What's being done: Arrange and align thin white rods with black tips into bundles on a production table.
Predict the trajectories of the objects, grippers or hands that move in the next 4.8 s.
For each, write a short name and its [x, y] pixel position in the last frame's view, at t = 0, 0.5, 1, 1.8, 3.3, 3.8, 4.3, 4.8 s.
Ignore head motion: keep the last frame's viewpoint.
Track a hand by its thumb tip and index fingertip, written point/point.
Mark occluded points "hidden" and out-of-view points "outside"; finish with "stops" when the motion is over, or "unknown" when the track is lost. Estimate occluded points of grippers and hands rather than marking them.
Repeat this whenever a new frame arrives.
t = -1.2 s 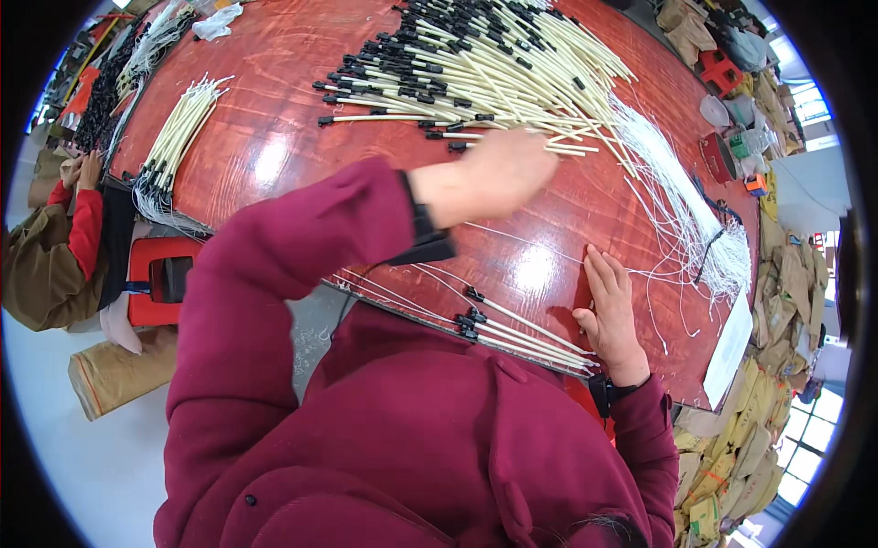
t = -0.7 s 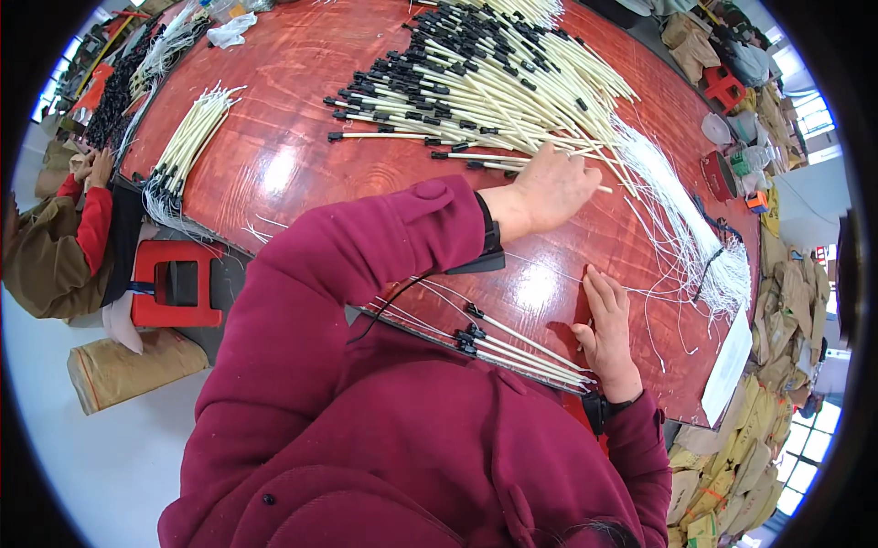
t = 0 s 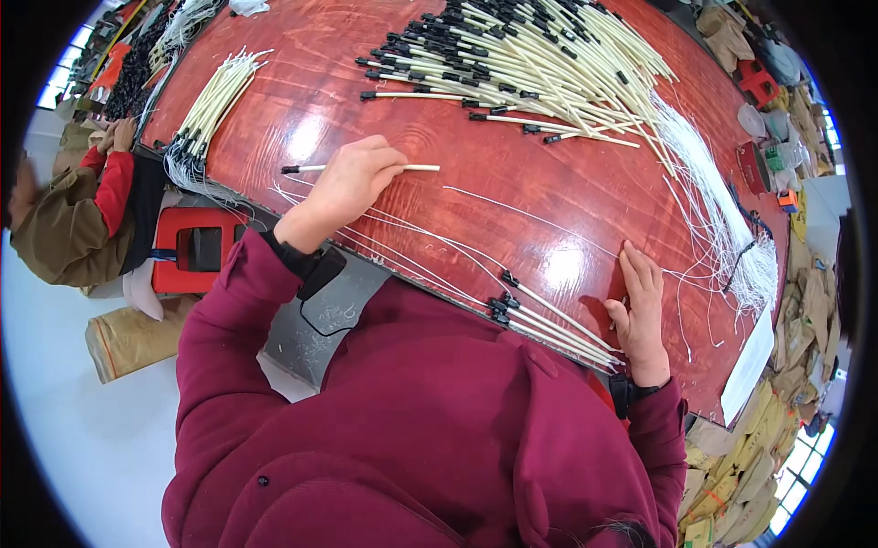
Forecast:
white rod with black tip: [361, 169] [360, 186] [392, 183] [529, 220] [543, 214] [557, 285] [564, 290] [562, 310]
thin white string: [562, 227] [560, 227] [571, 231] [656, 275] [442, 168] [415, 227] [382, 201] [382, 201]
left hand: [401, 166]/[406, 160] [397, 189]/[404, 181] [428, 194]/[439, 187] [462, 212]/[457, 163] [374, 146]/[376, 140] [350, 157]/[345, 138] [511, 290]/[525, 254] [507, 306]/[529, 276]
right hand: [603, 298]/[624, 250] [596, 300]/[624, 250] [594, 300]/[621, 248] [575, 266]/[594, 211] [595, 240]/[599, 243] [603, 310]/[610, 296] [611, 293]/[624, 275] [612, 279]/[618, 264]

